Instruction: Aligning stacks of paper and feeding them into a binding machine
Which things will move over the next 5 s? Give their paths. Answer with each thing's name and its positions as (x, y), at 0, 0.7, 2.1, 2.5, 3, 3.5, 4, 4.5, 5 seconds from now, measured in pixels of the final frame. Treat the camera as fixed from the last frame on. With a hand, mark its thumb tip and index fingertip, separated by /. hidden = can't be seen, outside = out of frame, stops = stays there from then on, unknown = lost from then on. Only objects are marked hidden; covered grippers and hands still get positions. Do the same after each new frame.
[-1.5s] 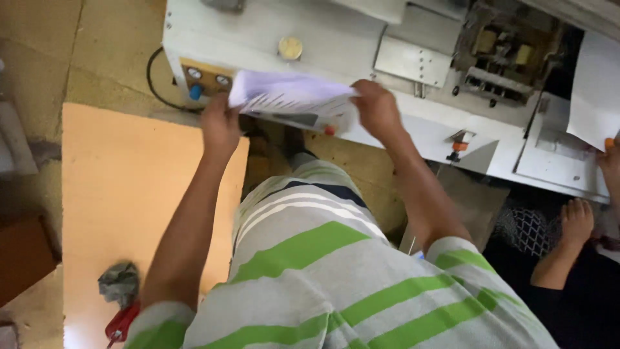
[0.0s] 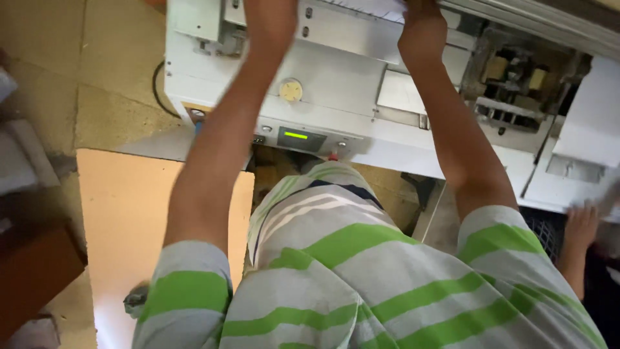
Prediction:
stack of white printed pages: (356, 7) outside hidden hidden hidden hidden hidden hidden hidden
stack of white printed pages: outside outside outside outside (200, 219) (172, 230) (178, 245) (183, 269) (165, 237)
right hand: (408, 20)/(407, 11) outside (197, 238)/(191, 236) (164, 315)/(138, 304) (232, 221)/(238, 205) (204, 237)/(208, 222) (181, 251)/(194, 241) (191, 265)/(171, 252) (193, 246)/(185, 235)

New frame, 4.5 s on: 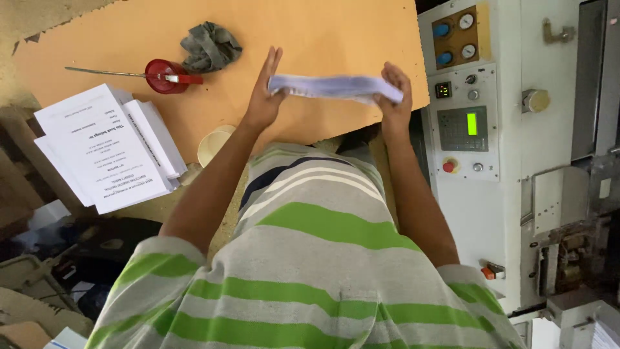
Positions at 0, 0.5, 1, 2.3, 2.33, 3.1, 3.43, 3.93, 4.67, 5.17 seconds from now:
stack of white printed pages: (334, 88) (350, 52) (340, 73) (348, 95) (349, 95) (348, 96) (359, 93) (492, 106) outside outside
left hand: (290, 85)/(273, 50) (302, 81)/(302, 65) (302, 74)/(283, 50) (309, 95)/(303, 86) (308, 95)/(302, 86) (308, 96)/(307, 89) (321, 91)/(318, 87) (395, 90)/(398, 84) outside unknown
right hand: (373, 96)/(389, 69) (378, 88)/(382, 74) (369, 85)/(384, 72) (376, 107)/(390, 103) (377, 109)/(391, 103) (390, 102)/(393, 100) (397, 108)/(395, 106) (488, 137)/(485, 134) outside outside

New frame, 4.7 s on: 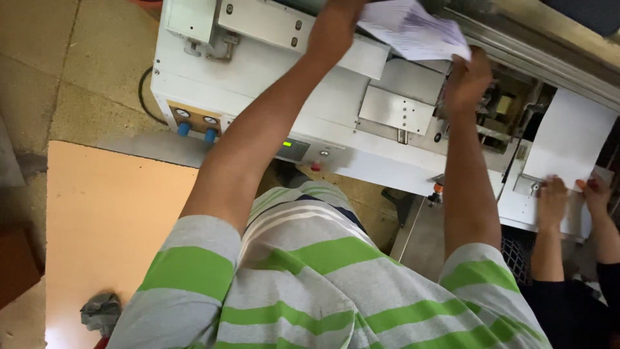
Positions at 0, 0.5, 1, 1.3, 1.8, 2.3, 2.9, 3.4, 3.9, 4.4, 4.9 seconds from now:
stack of white printed pages: (415, 29) (346, 11) outside outside outside hidden hidden hidden hidden hidden hidden
stack of white printed pages: outside outside outside outside outside outside outside outside (173, 240) (197, 226) (169, 240)
right hand: (461, 54)/(458, 60) (394, 30)/(398, 27) (388, 21)/(392, 17) (357, 11)/(357, 0) outside (331, 97)/(333, 88) (205, 206)/(202, 201) (145, 273)/(148, 263) (223, 221)/(223, 207) (232, 217)/(233, 203) (219, 224)/(216, 214)

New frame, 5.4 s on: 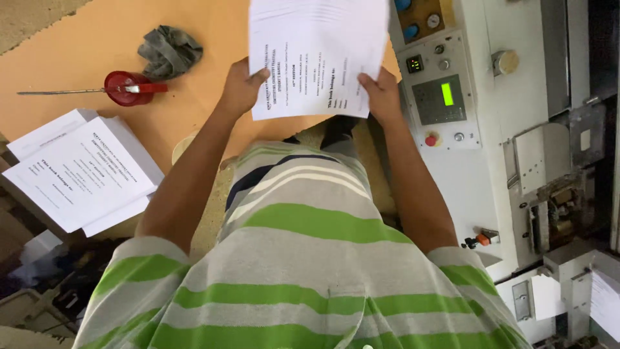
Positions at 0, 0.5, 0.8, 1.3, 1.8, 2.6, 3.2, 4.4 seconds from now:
stack of white printed pages: (315, 56) (311, 64) (319, 51) (316, 65) (324, 35) (317, 83) (305, 84) (399, 89)
left hand: (269, 71)/(270, 63) (265, 67)/(247, 40) (279, 63)/(280, 48) (275, 66)/(251, 31) (274, 68)/(268, 47) (275, 84)/(267, 75) (277, 82)/(272, 74) (368, 70)/(368, 66)
right hand: (360, 78)/(358, 71) (348, 74)/(357, 57) (353, 69)/(352, 59) (348, 69)/(365, 49) (355, 72)/(364, 58) (344, 89)/(360, 82) (359, 88)/(362, 82) (457, 114)/(463, 108)

